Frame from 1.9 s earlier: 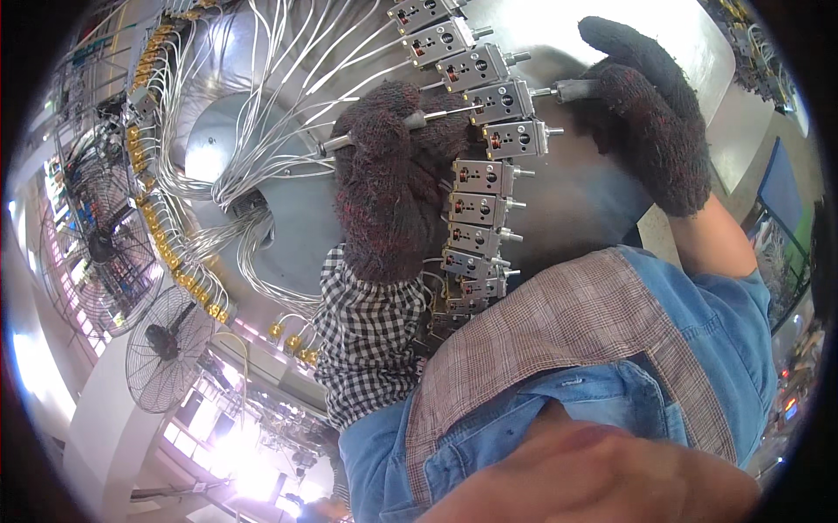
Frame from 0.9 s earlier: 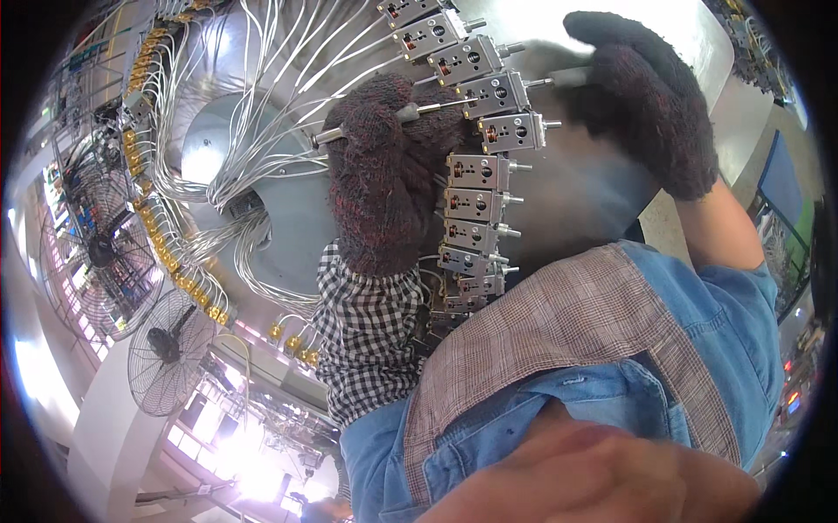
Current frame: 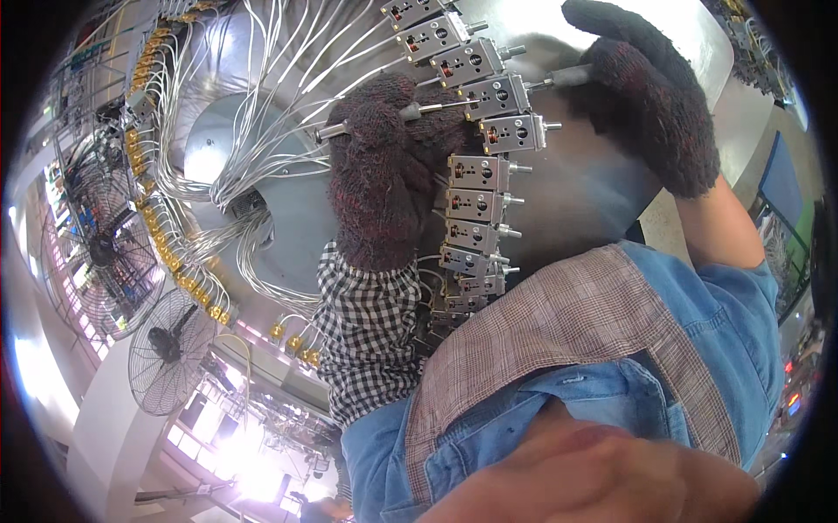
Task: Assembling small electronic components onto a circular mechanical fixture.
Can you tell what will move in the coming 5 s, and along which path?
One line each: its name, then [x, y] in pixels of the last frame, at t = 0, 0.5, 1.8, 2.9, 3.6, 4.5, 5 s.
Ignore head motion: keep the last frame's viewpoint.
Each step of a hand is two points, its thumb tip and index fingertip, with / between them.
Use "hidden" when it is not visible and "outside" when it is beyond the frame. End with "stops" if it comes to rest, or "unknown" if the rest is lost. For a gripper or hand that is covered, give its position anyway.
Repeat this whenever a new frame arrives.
slim screwdriver with metal end cap: [382, 119] [384, 118] [386, 123] [403, 142] [400, 136] [403, 127] [404, 123]
gray-handled screwdriver: [571, 76] [575, 78] [580, 76] [590, 117] [583, 115] [587, 110] [592, 109]
left hand: [369, 111]/[396, 83] [375, 110]/[399, 77] [368, 114]/[410, 86] [382, 135]/[430, 107] [385, 120]/[428, 100] [399, 126]/[415, 94] [390, 116]/[410, 79]
right hand: [613, 38]/[580, 14] [626, 54]/[577, 51] [625, 59]/[600, 24] [631, 106]/[605, 63] [625, 104]/[609, 59] [623, 112]/[597, 70] [623, 98]/[602, 62]

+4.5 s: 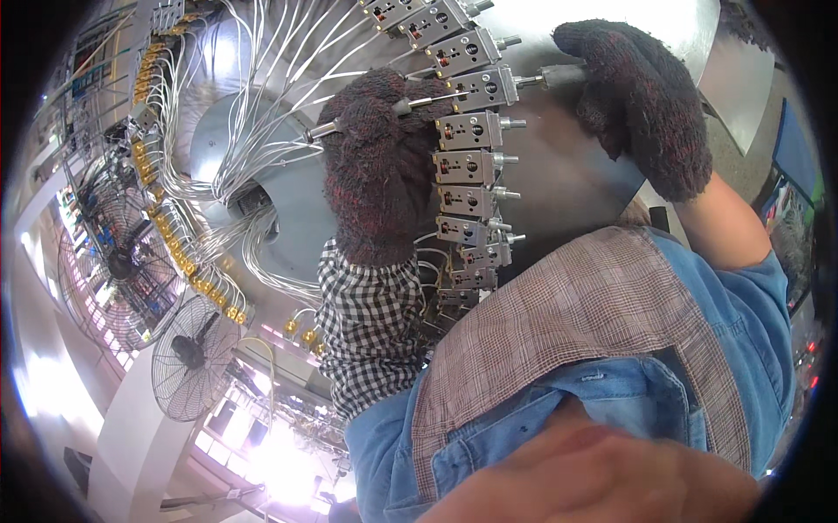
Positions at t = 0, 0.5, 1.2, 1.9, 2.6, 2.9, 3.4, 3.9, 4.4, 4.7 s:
slim screwdriver with metal end cap: [375, 115] [374, 111] [379, 109] [378, 108] [383, 105] [378, 107] [375, 138] [379, 136] [377, 131] [380, 127]
gray-handled screwdriver: [563, 75] [568, 72] [569, 73] [570, 70] [573, 69] [573, 69] [593, 106] [577, 106] stops
left hand: [368, 114]/[384, 82] [356, 105]/[378, 69] [367, 99]/[387, 75] [356, 101]/[388, 67] [370, 97]/[394, 70] [370, 101]/[398, 77] [351, 139]/[393, 102] [364, 131]/[397, 97] [363, 129]/[396, 92] [372, 117]/[400, 86]
right hand: [602, 71]/[567, 32] [596, 54]/[571, 23] [603, 48]/[575, 29] [617, 47]/[587, 18] [595, 107]/[582, 46] [622, 50]/[596, 23] [629, 102]/[608, 60] [617, 105]/[599, 49] [621, 103]/[605, 52] [621, 91]/[595, 48]

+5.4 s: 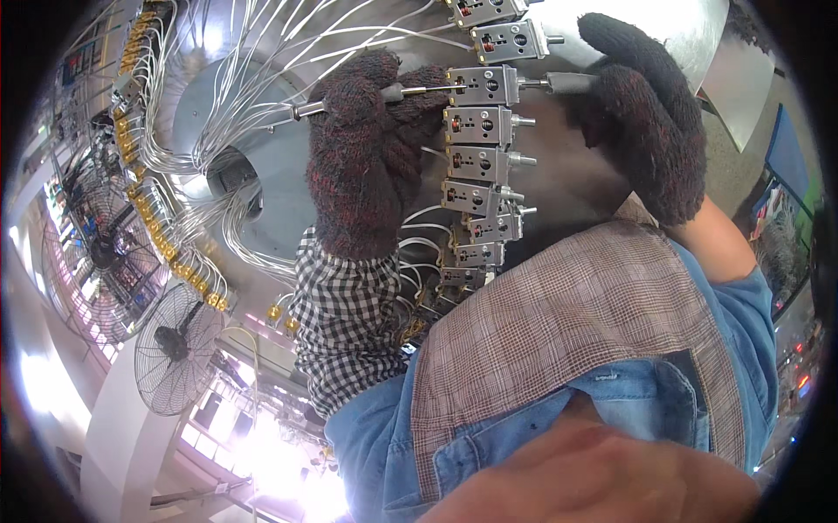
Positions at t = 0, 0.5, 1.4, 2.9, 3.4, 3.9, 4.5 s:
slim screwdriver with metal end cap: [367, 99] [370, 98] [368, 99] [375, 135] [378, 131] [379, 118] [386, 118]
gray-handled screwdriver: [570, 82] [572, 81] [570, 82] [598, 122] [583, 119] [585, 115] [583, 108]
left hand: [361, 90]/[387, 61] [348, 95]/[377, 57] [361, 90]/[382, 62] [356, 129]/[391, 100] [359, 128]/[391, 96] [360, 112]/[391, 79] [366, 109]/[390, 78]
right hand: [618, 69]/[582, 41] [599, 79]/[585, 36] [609, 76]/[589, 35] [639, 119]/[616, 69] [620, 116]/[610, 61] [616, 115]/[633, 46] [630, 88]/[606, 51]

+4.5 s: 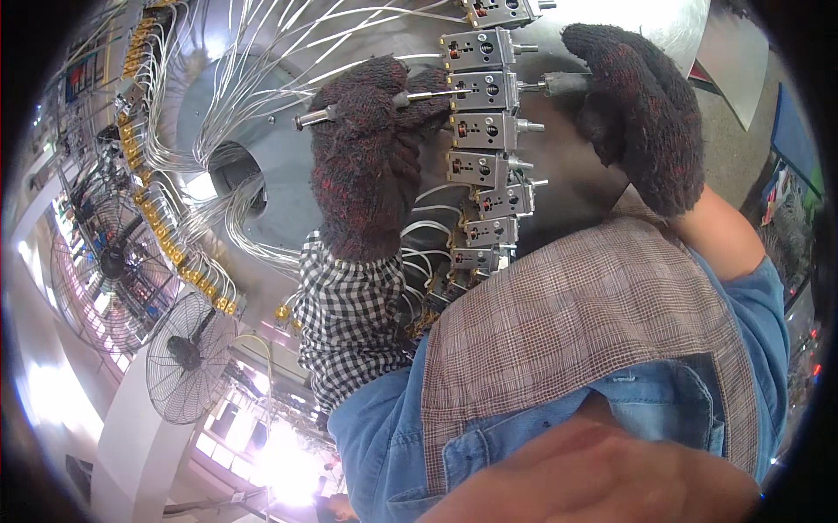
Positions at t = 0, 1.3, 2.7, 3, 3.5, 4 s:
slim screwdriver with metal end cap: [373, 106] [370, 103] [374, 105] [376, 148] [389, 140] [393, 134]
gray-handled screwdriver: [566, 84] [573, 87] [580, 86] [599, 124] [590, 136] [600, 125]
left hand: [352, 97]/[376, 70] [348, 92]/[384, 68] [351, 98]/[389, 72] [356, 144]/[393, 117] [379, 124]/[415, 107] [369, 127]/[419, 96]
right hand: [608, 58]/[582, 26] [623, 79]/[592, 40] [631, 89]/[617, 32] [633, 137]/[627, 67] [623, 144]/[632, 70] [634, 137]/[611, 97]

